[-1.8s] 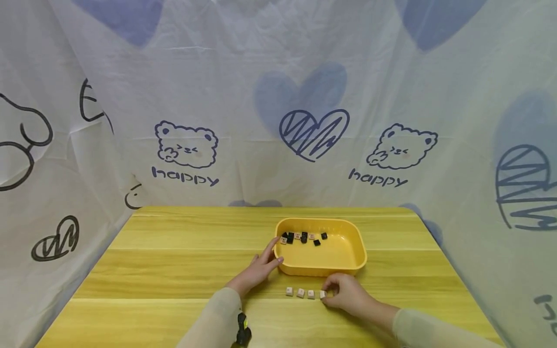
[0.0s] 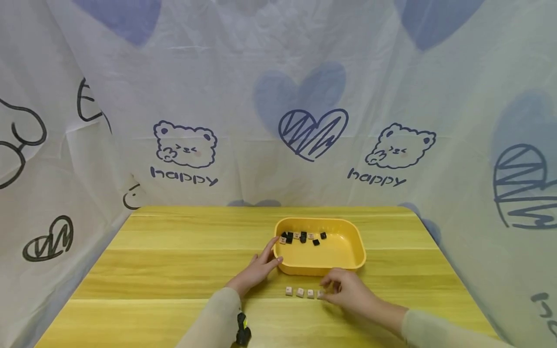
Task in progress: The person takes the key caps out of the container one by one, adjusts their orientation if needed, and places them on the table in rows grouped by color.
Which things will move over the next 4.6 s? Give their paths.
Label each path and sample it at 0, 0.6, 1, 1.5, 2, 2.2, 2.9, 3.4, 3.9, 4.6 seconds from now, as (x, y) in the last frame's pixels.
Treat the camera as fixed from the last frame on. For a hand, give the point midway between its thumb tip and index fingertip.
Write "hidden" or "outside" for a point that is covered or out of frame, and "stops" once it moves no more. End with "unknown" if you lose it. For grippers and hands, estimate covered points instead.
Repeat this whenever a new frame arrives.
pale pink key cap: (283, 240) (283, 240) (283, 240) (283, 240) (283, 240) (284, 242) (291, 250) (300, 255) (304, 243) (317, 252)
right hand: (316, 286) (309, 249) (299, 240) (290, 236) (283, 240) (281, 241) (286, 249) (297, 255) (300, 243) (310, 250)

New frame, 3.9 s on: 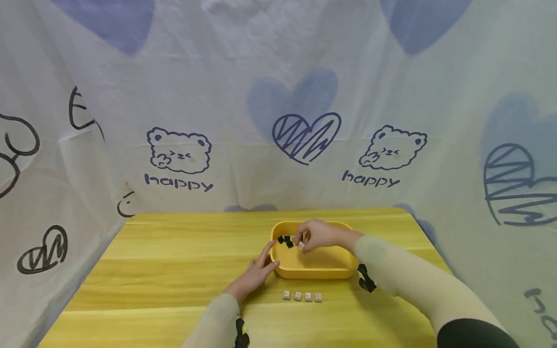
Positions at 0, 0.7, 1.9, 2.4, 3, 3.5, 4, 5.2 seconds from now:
pale pink key cap: (301, 246) (314, 254) (327, 289) (329, 297) stops
right hand: (297, 246) (307, 252) (322, 285) (322, 293) (322, 292) (323, 293) (323, 292) (309, 239)

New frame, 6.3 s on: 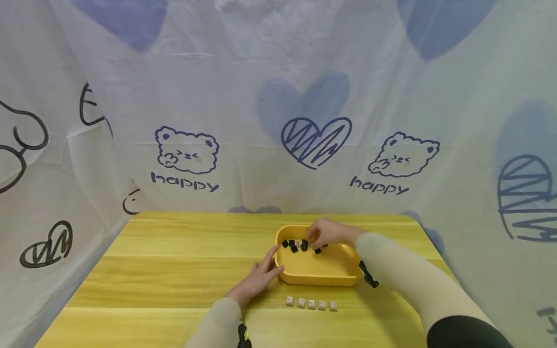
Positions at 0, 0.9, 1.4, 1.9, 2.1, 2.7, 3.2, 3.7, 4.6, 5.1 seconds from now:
pale pink key cap: (312, 244) (314, 251) (320, 255) (329, 253) (334, 250) (343, 262) (349, 275) (344, 292) (344, 304) (344, 304)
right hand: (306, 240) (308, 250) (316, 250) (321, 248) (324, 247) (334, 260) (340, 271) (338, 288) (337, 300) (337, 300)

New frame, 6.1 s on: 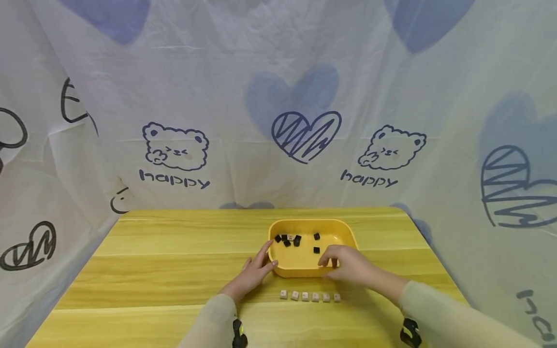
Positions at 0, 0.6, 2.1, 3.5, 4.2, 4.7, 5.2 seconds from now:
pale pink key cap: (291, 238) (291, 238) (293, 243) (310, 254) (327, 255) (340, 269) (344, 281)
stacked black key caps: (297, 241) (297, 241) (297, 243) (304, 252) stops
right hand: (317, 266) (302, 241) (288, 241) (305, 251) (319, 254) (331, 266) (336, 278)

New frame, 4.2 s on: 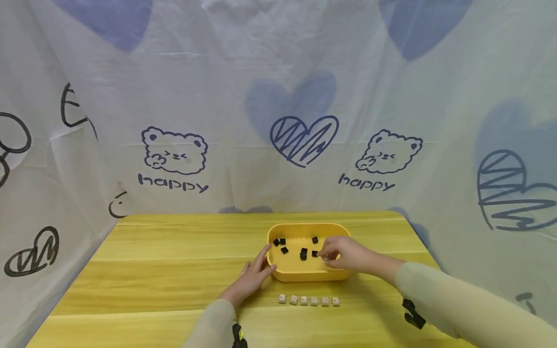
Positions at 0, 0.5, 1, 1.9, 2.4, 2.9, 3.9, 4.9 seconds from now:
pale pink key cap: (326, 258) (338, 272) (342, 284) (346, 298) stops
right hand: (317, 257) (330, 269) (335, 281) (340, 292) (340, 294) (341, 294) (341, 289) (317, 252)

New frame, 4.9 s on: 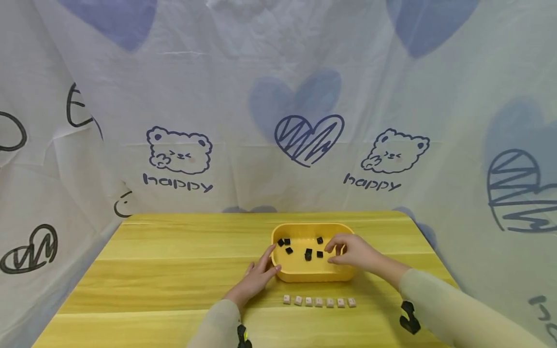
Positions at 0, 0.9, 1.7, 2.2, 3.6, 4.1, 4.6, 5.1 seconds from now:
black key cap: (319, 254) (319, 254) (322, 257) (326, 253) (310, 281) (298, 299) (289, 299) (283, 303)
right hand: (322, 252) (316, 253) (318, 260) (319, 254) (303, 279) (294, 294) (286, 296) (280, 300)

